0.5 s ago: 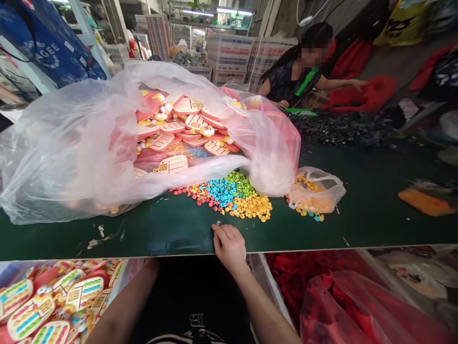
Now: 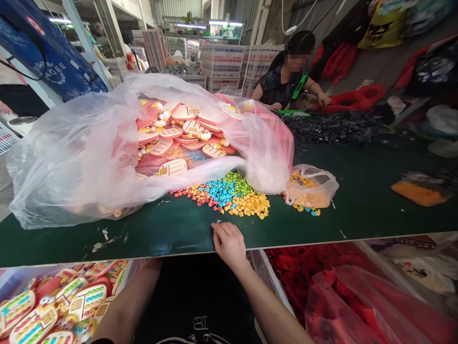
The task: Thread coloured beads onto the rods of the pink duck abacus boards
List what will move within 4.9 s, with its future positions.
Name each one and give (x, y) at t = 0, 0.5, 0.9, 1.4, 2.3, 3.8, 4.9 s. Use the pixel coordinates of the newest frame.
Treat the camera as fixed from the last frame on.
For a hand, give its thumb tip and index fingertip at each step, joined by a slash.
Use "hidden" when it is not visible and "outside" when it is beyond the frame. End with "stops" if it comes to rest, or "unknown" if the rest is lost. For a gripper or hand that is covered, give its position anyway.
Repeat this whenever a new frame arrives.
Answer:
pink duck abacus board: (172, 168) (172, 168) (175, 165) (182, 187) (195, 233) (199, 232) (200, 231)
right hand: (216, 228)/(210, 224) (215, 227)/(209, 223) (216, 229)/(210, 224) (221, 220)/(214, 216) (206, 215)/(199, 211) (207, 230)/(198, 216) (208, 222)/(202, 213)

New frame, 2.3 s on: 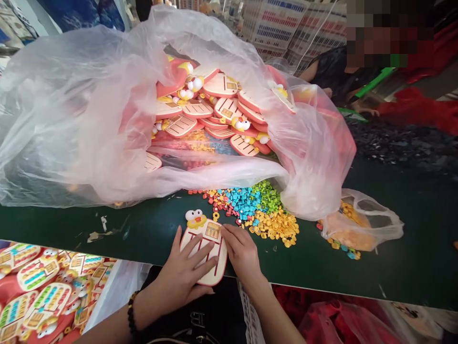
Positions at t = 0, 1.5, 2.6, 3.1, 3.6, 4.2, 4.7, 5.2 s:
pink duck abacus board: (205, 250) (210, 250) (211, 249) (207, 249) (213, 249) (212, 239) (211, 244) (211, 245)
left hand: (211, 285)/(218, 260) (216, 293)/(208, 241) (220, 282)/(210, 238) (211, 279)/(203, 243) (216, 285)/(207, 235) (210, 267)/(206, 228) (215, 283)/(210, 237) (218, 280)/(210, 237)
right hand: (224, 235)/(216, 227) (221, 254)/(214, 236) (224, 244)/(218, 230) (212, 244)/(201, 223) (231, 220)/(226, 215) (208, 251)/(194, 238) (226, 204)/(221, 204) (226, 229)/(217, 222)

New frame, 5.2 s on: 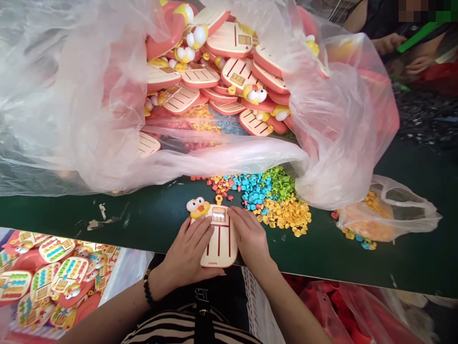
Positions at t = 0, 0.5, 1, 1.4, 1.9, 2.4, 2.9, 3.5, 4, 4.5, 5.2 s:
yellow bead: hidden hidden hidden hidden hidden hidden (209, 232) (209, 248) hidden hidden hidden
left hand: (223, 271)/(215, 228) (225, 271)/(216, 229) (219, 261)/(213, 220) (221, 270)/(223, 233) (219, 266)/(217, 225) (220, 263)/(218, 225) (217, 256)/(212, 224) (222, 262)/(216, 236) stops
right hand: (234, 220)/(223, 212) (232, 222)/(222, 212) (214, 242)/(208, 218) (254, 221)/(252, 214) (234, 220)/(226, 212) (231, 227)/(226, 209) (218, 244)/(210, 220) (249, 211)/(248, 213) (246, 203)/(238, 202) (257, 203)/(254, 199) (264, 202)/(265, 196)

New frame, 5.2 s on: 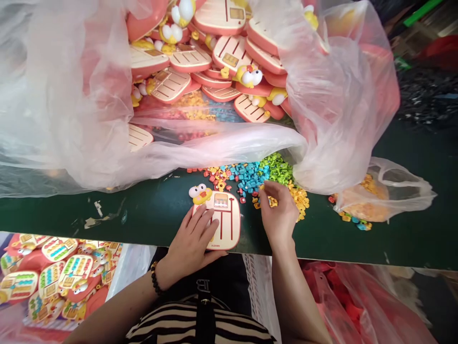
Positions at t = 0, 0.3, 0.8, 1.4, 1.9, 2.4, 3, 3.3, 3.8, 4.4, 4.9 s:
yellow bead: (262, 187) (243, 203) (211, 230) (211, 232) (212, 232) (211, 233) (211, 232) (212, 230) hidden hidden (209, 234)
left hand: (223, 249)/(218, 222) (223, 249)/(218, 222) (219, 247)/(216, 215) (219, 251)/(214, 229) (216, 248)/(216, 225) (216, 249)/(214, 226) (215, 244)/(213, 224) (213, 243)/(210, 228) (220, 248)/(221, 220) (223, 247)/(221, 221) (219, 248)/(214, 219)
right hand: (262, 191)/(263, 185) (233, 204)/(225, 199) (222, 229)/(218, 208) (233, 214)/(226, 208) (208, 211)/(208, 215) (214, 213)/(209, 212) (219, 223)/(208, 219) (263, 201)/(262, 197) (252, 197)/(253, 194) (229, 208)/(226, 191) (216, 229)/(203, 208)

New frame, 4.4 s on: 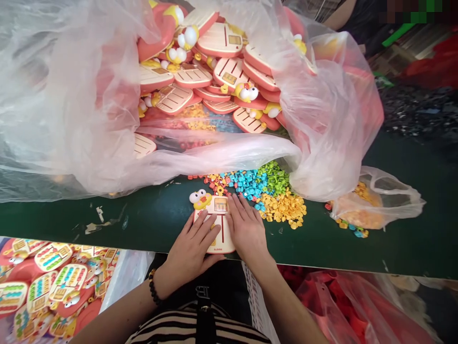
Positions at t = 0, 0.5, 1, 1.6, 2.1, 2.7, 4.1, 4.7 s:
left hand: (223, 254)/(221, 227) (219, 255)/(215, 224) (227, 263)/(217, 213) (225, 255)/(220, 218) (225, 255)/(218, 219) (224, 254)/(218, 218) (224, 251)/(222, 213) (222, 253)/(226, 234)
right hand: (229, 214)/(226, 198) (216, 234)/(204, 213) (244, 200)/(240, 197) (231, 221)/(221, 215) (245, 198)/(241, 196) (229, 205)/(223, 201) (247, 201)/(239, 197) (230, 201)/(223, 201)

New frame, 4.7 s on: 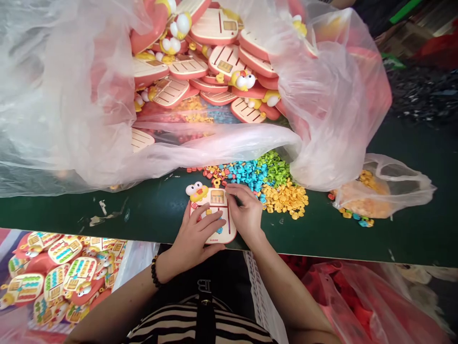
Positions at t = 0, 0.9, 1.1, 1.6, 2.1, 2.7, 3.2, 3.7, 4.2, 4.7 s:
pink duck abacus board: (215, 214) (214, 215) (214, 215) (215, 216) (218, 216) (219, 218) (219, 217) (205, 208) (209, 209) (215, 206)
blue bead: (220, 230) (218, 230) (218, 230) (219, 231) (221, 232) (221, 233) (224, 238) (210, 225) (214, 227) (219, 225)
blue bead: hidden hidden (219, 220) (218, 222) hidden hidden (224, 231) (210, 218) (213, 221) hidden
left hand: (222, 242)/(225, 224) (221, 243)/(223, 220) (220, 241)/(217, 209) (221, 242)/(218, 209) (229, 247)/(230, 214) (228, 248)/(233, 213) (230, 242)/(230, 222) (219, 231)/(216, 203) (222, 231)/(221, 208) (229, 232)/(227, 206)
right hand: (228, 191)/(221, 192) (229, 207)/(220, 198) (226, 221)/(220, 203) (232, 223)/(224, 215) (252, 196)/(249, 191) (235, 200)/(230, 195) (233, 226)/(225, 208) (259, 220)/(252, 207) (278, 171)/(275, 165) (251, 179)/(243, 173)

